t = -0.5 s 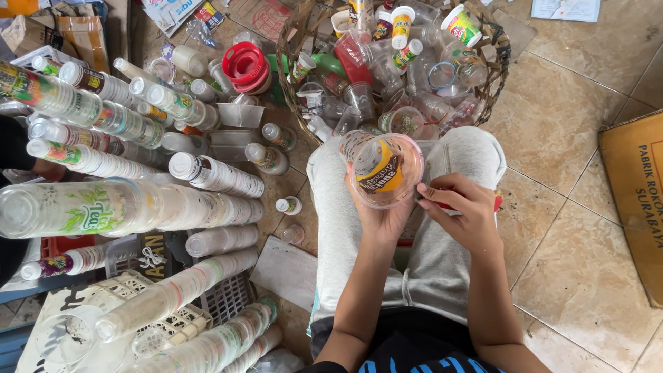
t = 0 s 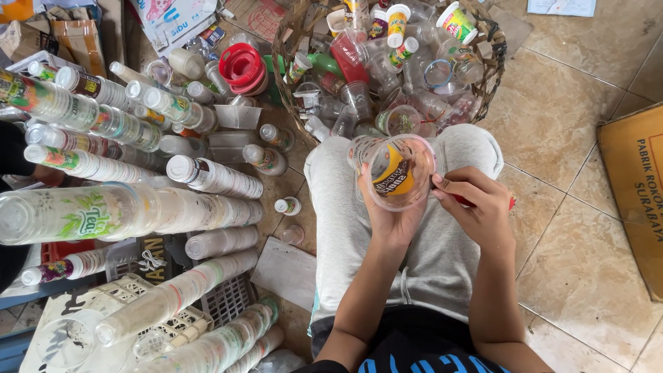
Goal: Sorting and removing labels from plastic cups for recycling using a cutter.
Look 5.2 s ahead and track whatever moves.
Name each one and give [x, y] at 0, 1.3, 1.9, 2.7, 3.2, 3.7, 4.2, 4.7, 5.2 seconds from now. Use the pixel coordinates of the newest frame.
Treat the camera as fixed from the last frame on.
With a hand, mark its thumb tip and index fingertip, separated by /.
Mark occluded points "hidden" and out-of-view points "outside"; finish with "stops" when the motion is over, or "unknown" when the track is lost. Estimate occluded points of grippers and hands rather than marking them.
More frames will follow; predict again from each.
clear printed plastic cup with yellow label: [394, 169] [406, 173] [415, 169] [416, 170] [385, 158] [340, 168] [335, 161] [346, 154] [377, 152]
red utility cutter: [468, 200] [480, 196] hidden hidden [461, 187] [426, 180] [456, 176] [447, 178] [459, 187]
left hand: [361, 165]/[402, 152] [382, 147]/[426, 156] [394, 151]/[436, 154] [398, 150]/[439, 155] [365, 145]/[398, 137] [350, 171]/[353, 150] [330, 171]/[338, 138] [334, 165]/[351, 131] [372, 176]/[377, 144]
right hand: [436, 183]/[432, 184] [448, 184]/[448, 182] [452, 188]/[451, 188] [456, 182]/[455, 179] [484, 153]/[466, 139] [473, 139]/[455, 161] [456, 153]/[461, 128] [453, 155]/[434, 158] [428, 173]/[433, 164]

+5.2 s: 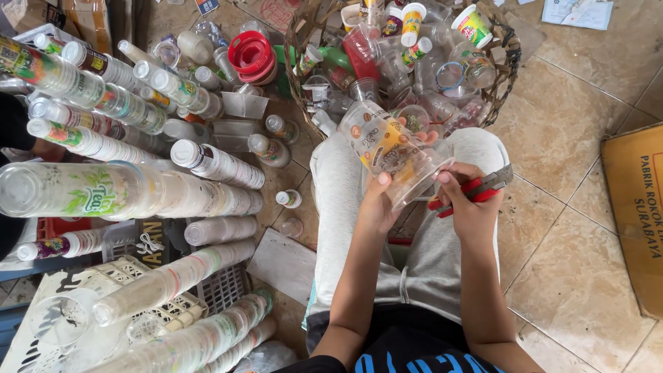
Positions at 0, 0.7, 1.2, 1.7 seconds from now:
clear printed plastic cup with yellow label: [392, 152] [456, 118] [462, 121] [438, 132]
red utility cutter: [472, 192] [490, 220] [494, 210] [499, 215]
left hand: [385, 175]/[391, 144] [429, 178]/[434, 174] [429, 177]/[432, 187] [428, 177]/[429, 183]
right hand: [441, 176]/[447, 167] [472, 171]/[471, 184] [471, 177]/[465, 189] [465, 182]/[471, 186]

